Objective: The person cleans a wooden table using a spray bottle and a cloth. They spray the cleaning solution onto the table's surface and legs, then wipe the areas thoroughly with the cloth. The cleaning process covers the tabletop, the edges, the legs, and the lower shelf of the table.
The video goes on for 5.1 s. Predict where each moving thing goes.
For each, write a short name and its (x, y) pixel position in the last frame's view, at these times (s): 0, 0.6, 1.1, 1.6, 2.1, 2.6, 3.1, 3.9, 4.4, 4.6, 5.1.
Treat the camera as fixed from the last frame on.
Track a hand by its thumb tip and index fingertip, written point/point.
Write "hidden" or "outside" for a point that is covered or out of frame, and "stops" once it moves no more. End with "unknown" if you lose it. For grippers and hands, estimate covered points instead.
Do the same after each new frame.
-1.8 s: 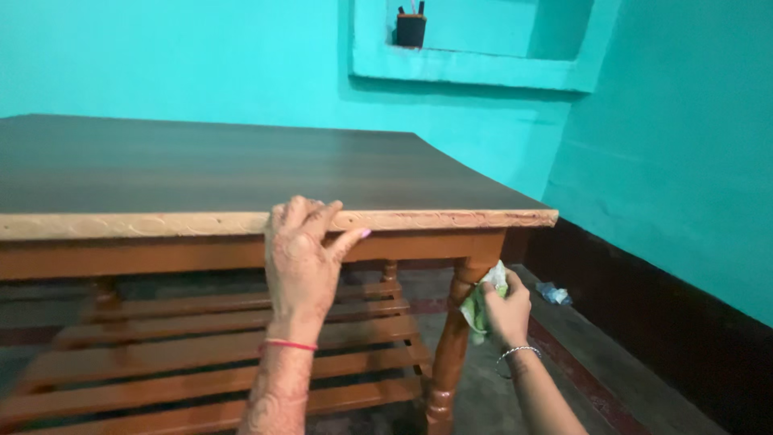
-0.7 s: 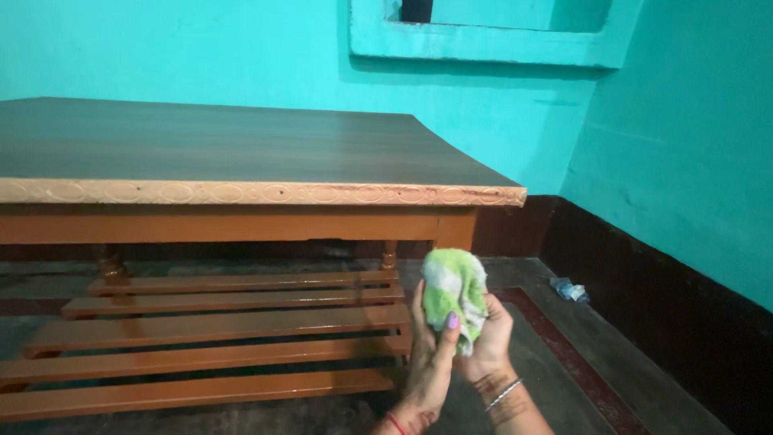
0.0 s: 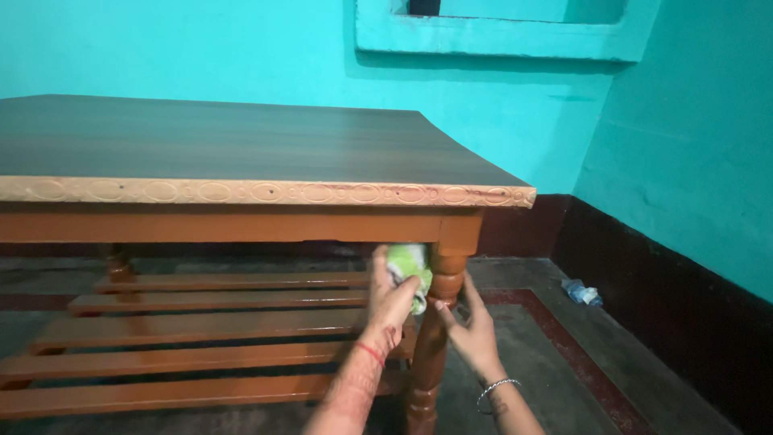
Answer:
green and white cloth: (408, 271) (417, 288) (421, 285) (429, 295) (469, 310) (479, 303) (472, 297) (459, 299) (484, 297) (462, 311) (456, 316)
left hand: (415, 279)/(390, 243) (418, 290)/(425, 259) (438, 322)/(428, 271) (447, 337)/(444, 286) (460, 335)/(473, 290) (445, 294)/(428, 273) (421, 328)/(429, 274) (416, 334)/(428, 276) (416, 297)/(420, 280) (422, 300)/(421, 281) (424, 300)/(424, 279)
right hand: (437, 305)/(462, 269) (434, 308)/(453, 275) (443, 317)/(456, 275) (449, 325)/(462, 276) (477, 308)/(459, 293) (467, 305)/(505, 282) (483, 282)/(467, 266) (443, 327)/(464, 284) (473, 321)/(487, 289) (456, 321)/(466, 288) (445, 346)/(460, 304)

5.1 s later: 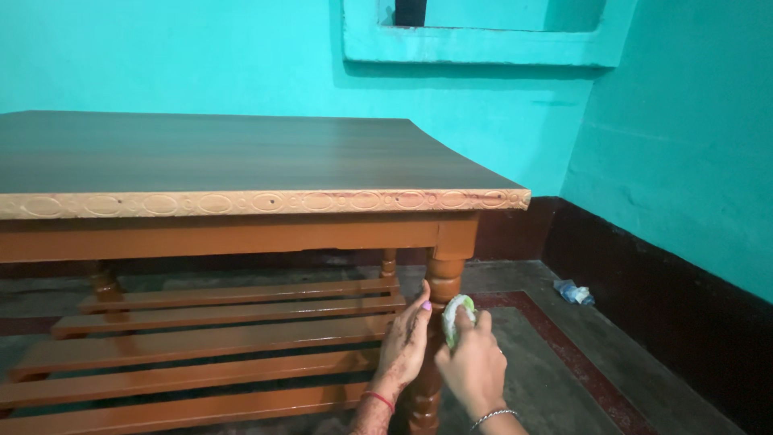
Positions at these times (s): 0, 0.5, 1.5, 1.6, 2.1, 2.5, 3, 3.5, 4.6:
green and white cloth: (457, 318) (432, 319) (407, 304) (424, 312) (420, 319) (418, 342) (422, 312) (421, 328) (411, 373)
left hand: (425, 303)/(424, 282) (417, 301)/(424, 285) (415, 299)/(403, 278) (426, 300)/(413, 276) (442, 340)/(437, 309) (429, 346)/(421, 315) (446, 319)/(411, 284) (441, 334)/(411, 300) (428, 391)/(404, 351)
right hand: (447, 348)/(460, 306) (412, 361)/(425, 315) (479, 311)/(453, 296) (480, 310)/(453, 296) (470, 312)/(446, 292) (481, 308)/(456, 294) (477, 314)/(445, 303) (470, 326)/(443, 311) (452, 365)/(443, 351)

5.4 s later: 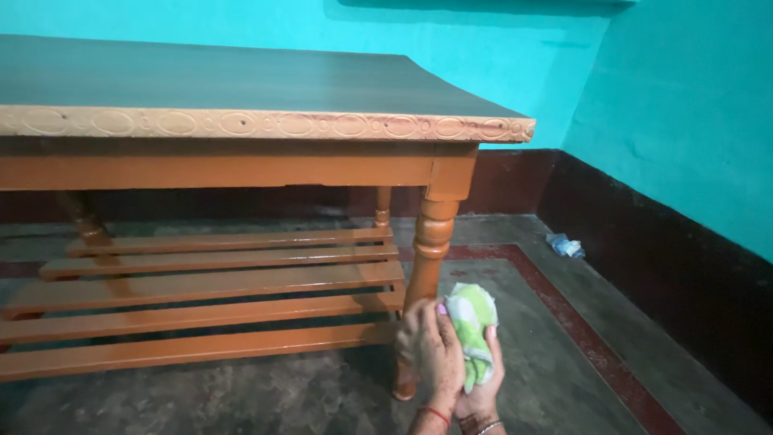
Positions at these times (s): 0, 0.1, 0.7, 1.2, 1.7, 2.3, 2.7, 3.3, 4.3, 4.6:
green and white cloth: (470, 326) (473, 322) (474, 312) (436, 275) (434, 279) (432, 303) (431, 313) (429, 340) (436, 340) (423, 348)
left hand: (445, 312)/(436, 306) (445, 310)/(436, 308) (461, 333)/(438, 309) (402, 323)/(408, 290) (401, 327)/(409, 295) (400, 338)/(397, 292) (413, 343)/(407, 309) (411, 346)/(406, 313) (402, 353)/(410, 310) (402, 351)/(407, 312)
right hand: (493, 332)/(459, 313) (491, 325)/(465, 307) (497, 307)/(493, 288) (431, 268)/(463, 244) (424, 271)/(456, 246) (414, 305)/(446, 281) (414, 313)/(447, 291) (412, 354)/(437, 322) (426, 358)/(439, 326) (406, 358)/(430, 331)

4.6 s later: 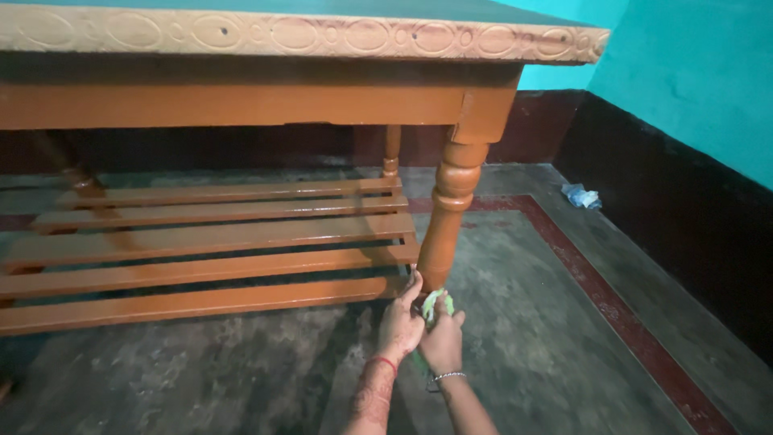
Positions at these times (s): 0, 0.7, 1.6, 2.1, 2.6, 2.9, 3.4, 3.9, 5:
green and white cloth: (436, 307) (393, 317) (408, 300) (413, 327) (392, 297) (396, 314) (442, 338) (462, 348) (441, 324)
left hand: (415, 311)/(420, 271) (397, 323)/(388, 303) (417, 327)/(414, 286) (403, 336)/(407, 311) (425, 329)/(405, 288) (414, 343)/(413, 303) (456, 357)/(451, 324) (438, 328)/(435, 328) (412, 335)/(411, 299)
right hand: (419, 318)/(443, 290) (411, 311)/(414, 313) (436, 319)/(440, 272) (444, 327)/(443, 278) (441, 332)/(442, 279) (442, 329)/(443, 278) (468, 345)/(443, 335) (487, 350)/(457, 331) (446, 289)/(436, 285)

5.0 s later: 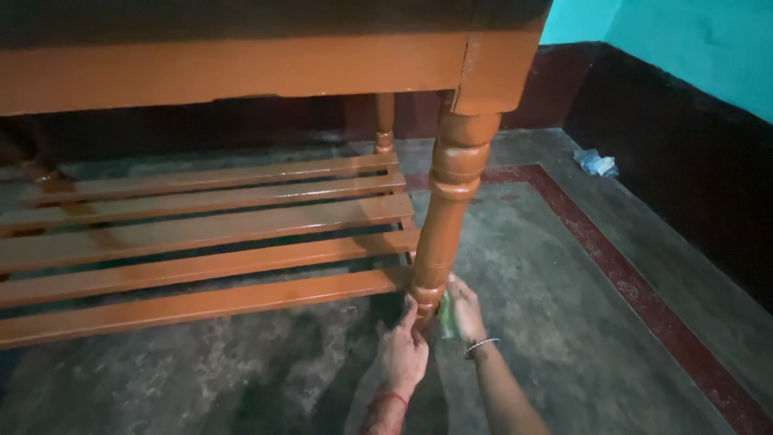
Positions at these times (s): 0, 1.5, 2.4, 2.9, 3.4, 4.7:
green and white cloth: (446, 314) (440, 327) (431, 330) (415, 331) (400, 337) (403, 312)
left hand: (415, 330)/(412, 291) (415, 333)/(415, 296) (413, 324)/(414, 294) (394, 333)/(390, 306) (377, 340)/(379, 337) (399, 299)/(398, 293)
right hand: (451, 277)/(440, 272) (444, 294)/(437, 284) (419, 333)/(440, 321) (401, 335)/(426, 319) (410, 347)/(405, 320) (425, 270)/(435, 256)

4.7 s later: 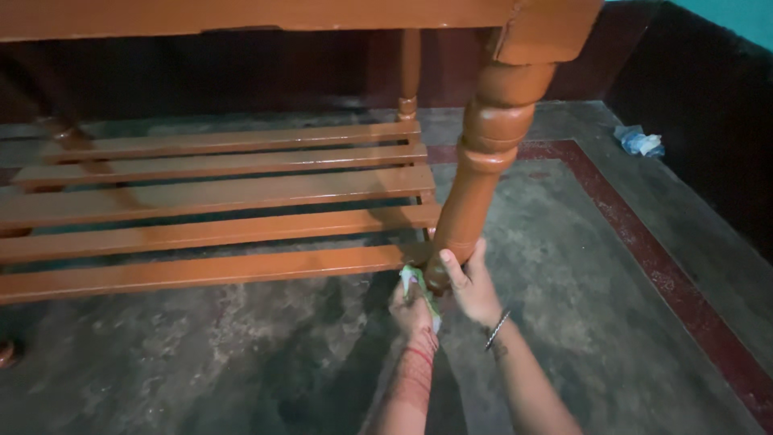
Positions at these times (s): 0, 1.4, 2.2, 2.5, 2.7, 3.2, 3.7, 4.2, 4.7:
green and white cloth: (418, 292) (414, 303) (470, 339) (480, 330) (484, 327) (456, 308) (448, 318) (465, 311) (440, 320)
left hand: (414, 280)/(413, 273) (427, 300)/(404, 295) (459, 350)/(463, 324) (470, 342)/(449, 321) (456, 329)/(412, 303) (423, 305)/(420, 276) (424, 315)/(416, 279) (419, 324)/(422, 288) (414, 325)/(419, 292)
right hand: (445, 252)/(456, 236) (443, 249)/(455, 233) (497, 333)/(468, 326) (489, 338)/(469, 323) (485, 329)/(494, 311) (450, 305)/(451, 275) (437, 331)/(450, 309) (452, 320)/(478, 294) (432, 335)/(443, 312)

